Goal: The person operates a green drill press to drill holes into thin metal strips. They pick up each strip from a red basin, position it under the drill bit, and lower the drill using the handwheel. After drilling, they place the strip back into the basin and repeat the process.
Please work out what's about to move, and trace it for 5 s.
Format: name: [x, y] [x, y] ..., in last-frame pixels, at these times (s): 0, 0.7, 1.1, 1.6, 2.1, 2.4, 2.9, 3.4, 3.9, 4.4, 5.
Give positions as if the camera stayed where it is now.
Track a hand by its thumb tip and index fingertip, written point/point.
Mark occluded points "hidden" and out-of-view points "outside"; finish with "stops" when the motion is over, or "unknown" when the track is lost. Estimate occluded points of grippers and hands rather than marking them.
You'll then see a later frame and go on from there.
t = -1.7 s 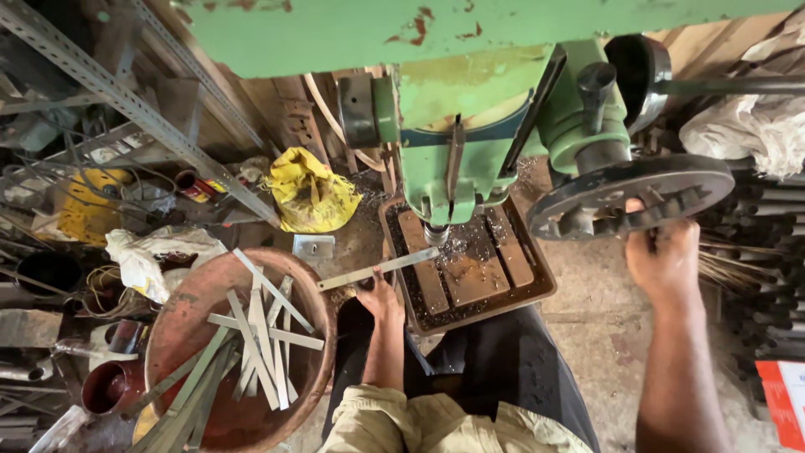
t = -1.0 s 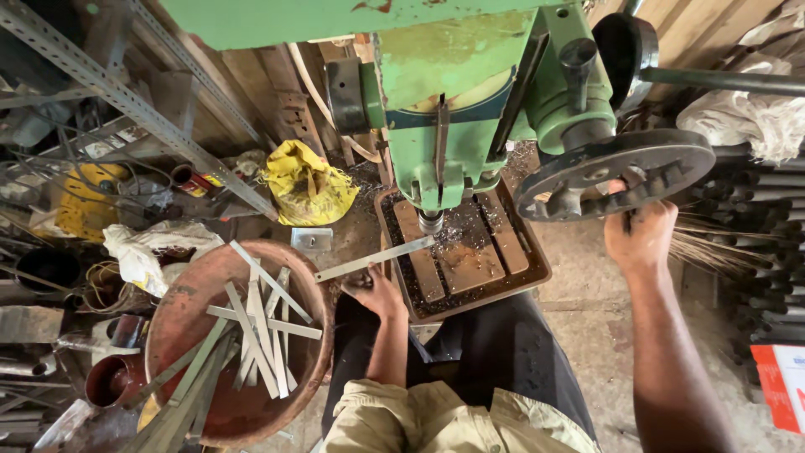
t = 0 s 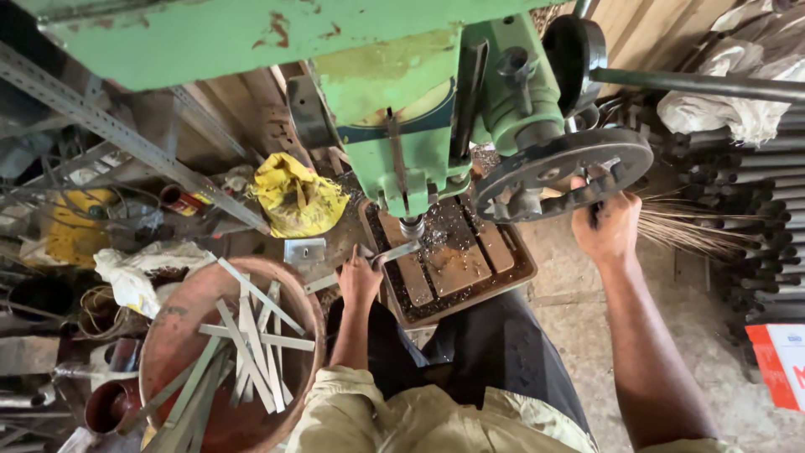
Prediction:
three-spoke drill feed handle with black hub: [580, 68] [582, 62] [583, 66] [584, 66] [590, 69] [553, 47] [571, 44] [586, 42] [589, 56] [590, 56] [581, 63]
thin flat metal strip: hidden hidden hidden hidden hidden hidden hidden [247, 325] [334, 280] [363, 305] [343, 263]
left hand: [385, 256]/[355, 244] [384, 250]/[370, 254] [385, 250]/[365, 248] [382, 248]/[359, 248] [387, 249]/[363, 248] [372, 254]/[350, 257] [287, 394]/[274, 399] [244, 335]/[235, 334] [326, 291]/[327, 280] [372, 304]/[367, 295] [356, 257]/[346, 261]
right hand: [579, 182]/[587, 167] [577, 177]/[586, 160] [577, 176]/[587, 161] [576, 174]/[583, 158] [569, 173]/[571, 161] [583, 185]/[584, 184] [569, 179]/[572, 191] [596, 172]/[599, 194] [597, 190]/[592, 194] stops

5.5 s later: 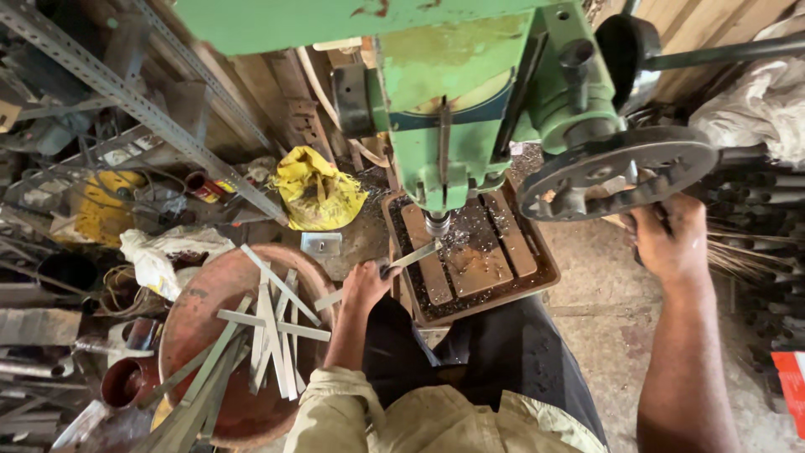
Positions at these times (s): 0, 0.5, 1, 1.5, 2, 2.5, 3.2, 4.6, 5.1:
three-spoke drill feed handle with black hub: [631, 63] [651, 54] [652, 55] [652, 61] [655, 61] [643, 60] [639, 60] [648, 65] [637, 54]
thin flat metal strip: [379, 274] [382, 265] [381, 265] [381, 264] [379, 263] [379, 262] [387, 254] [378, 263] [379, 262]
left hand: [401, 267]/[380, 276] [404, 258]/[389, 256] [404, 259]/[382, 262] [403, 260]/[395, 255] [403, 258]/[384, 262] [399, 254]/[382, 263] [404, 250]/[397, 244] [394, 253]/[389, 255] [393, 254]/[392, 253]
right hand: [635, 188]/[629, 201] [639, 187]/[635, 190] [637, 187]/[638, 191] [626, 183]/[626, 184] [630, 182]/[630, 170] [624, 184]/[631, 188] [635, 194]/[634, 170] [606, 181]/[616, 173] [599, 173]/[610, 169]

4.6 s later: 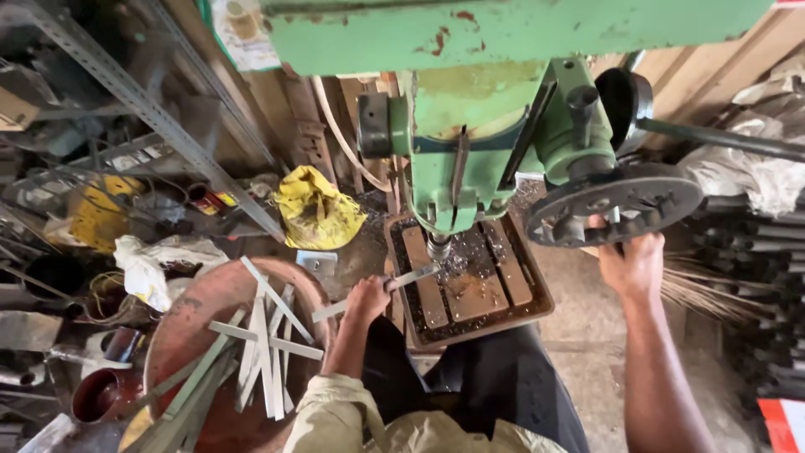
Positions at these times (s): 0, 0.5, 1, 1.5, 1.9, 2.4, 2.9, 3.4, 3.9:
three-spoke drill feed handle with black hub: [628, 113] [617, 103] [616, 107] [614, 102] [617, 106] [615, 101] [621, 105] [626, 100] [626, 99]
thin flat metal strip: [376, 291] [377, 290] [377, 289] [376, 287] [376, 285] [343, 270] [361, 280] [372, 282] [372, 284]
left hand: [393, 281]/[387, 284] [391, 282]/[390, 281] [395, 277]/[394, 280] [396, 276]/[393, 282] [398, 276]/[392, 279] [356, 264]/[355, 263] [361, 278]/[344, 270] [376, 281]/[353, 279] [378, 280]/[364, 277]
right hand: [595, 215]/[603, 208] [588, 208]/[597, 204] [588, 207]/[601, 198] [590, 205]/[601, 195] [593, 206]/[599, 195] [615, 230]/[637, 233] [613, 233]/[626, 216] [618, 237]/[618, 217] [615, 231]/[618, 219]

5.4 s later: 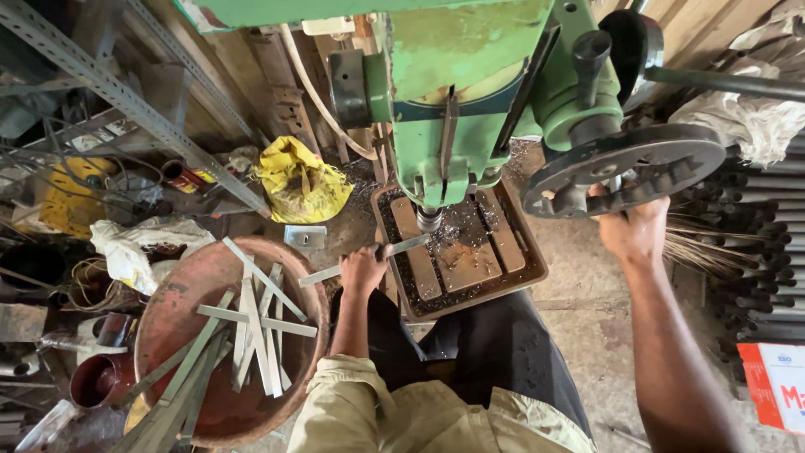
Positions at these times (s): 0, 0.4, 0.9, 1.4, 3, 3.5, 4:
three-spoke drill feed handle with black hub: [635, 63] [637, 60] [630, 62] [629, 62] hidden hidden [652, 58]
thin flat metal strip: [365, 259] [365, 258] [362, 260] [364, 260] [314, 352] hidden hidden
thin flat metal strip: hidden hidden hidden hidden hidden [256, 316] [269, 287]
left hand: [390, 246]/[380, 250] [388, 247]/[381, 245] [386, 249]/[376, 248] [387, 248]/[378, 249] [313, 347]/[304, 354] [268, 325]/[256, 327] [274, 297]/[262, 286]
right hand: [597, 185]/[603, 177] [599, 182]/[602, 176] [593, 178]/[601, 169] [591, 173]/[601, 164] [646, 207]/[646, 221] [621, 209]/[621, 213] [639, 202]/[638, 195]

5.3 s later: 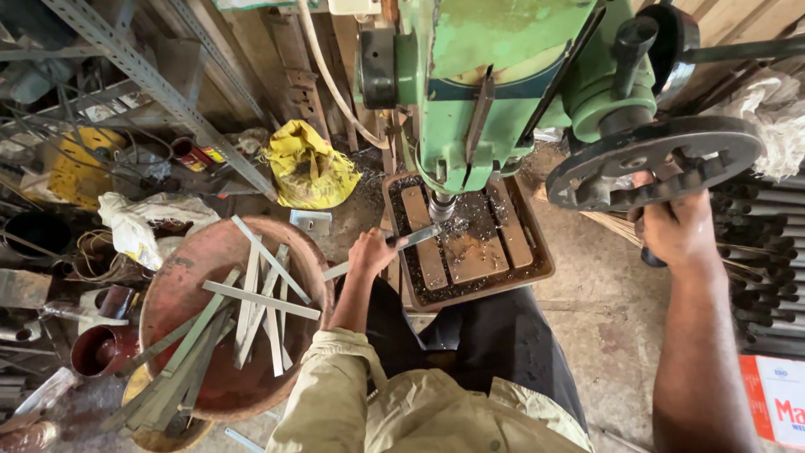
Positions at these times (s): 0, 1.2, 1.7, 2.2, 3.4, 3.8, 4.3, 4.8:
three-spoke drill feed handle with black hub: [673, 54] [674, 63] [671, 61] [662, 61] [661, 58] [654, 61] stops
thin flat metal strip: [381, 252] [380, 254] [379, 252] [380, 254] [381, 252] [381, 251] [379, 254] [359, 237]
left hand: [408, 240]/[381, 245] [407, 240]/[379, 244] [404, 239]/[377, 246] [401, 241]/[382, 244] [402, 240]/[381, 245] [404, 239]/[383, 242] [394, 239]/[378, 243] [357, 236]/[334, 235]
right hand: [640, 178]/[635, 172] [627, 174]/[625, 168] [622, 169]/[621, 158] [627, 171]/[625, 153] [630, 169]/[635, 149] [622, 168]/[625, 152] [665, 190]/[654, 190] [657, 194]/[649, 213]

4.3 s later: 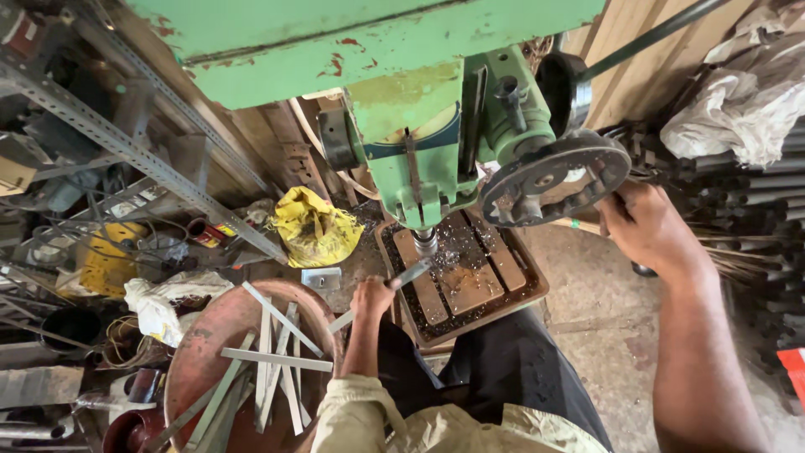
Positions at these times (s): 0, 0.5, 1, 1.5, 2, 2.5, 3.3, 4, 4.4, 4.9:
three-spoke drill feed handle with black hub: [567, 92] [566, 94] [570, 93] [576, 93] [581, 93] [583, 100] [588, 98] [583, 99] stops
thin flat metal strip: [380, 296] [359, 283] [375, 291] stops
left hand: [392, 279]/[378, 286] [356, 281]/[336, 283] [377, 289]/[358, 287] [381, 291]/[363, 288] [381, 291]/[364, 288] [374, 301]/[355, 307] [394, 278]/[376, 290] [396, 280]/[386, 281] [392, 279]/[380, 288] [391, 276]/[374, 288]
right hand: [606, 198]/[598, 200] [601, 203]/[601, 221] [598, 203]/[588, 201] [589, 200]/[585, 199] [585, 202]/[583, 187] [576, 196]/[568, 185] [580, 199]/[574, 186] [573, 195]/[566, 185] [570, 194]/[569, 195] [572, 192]/[564, 181]

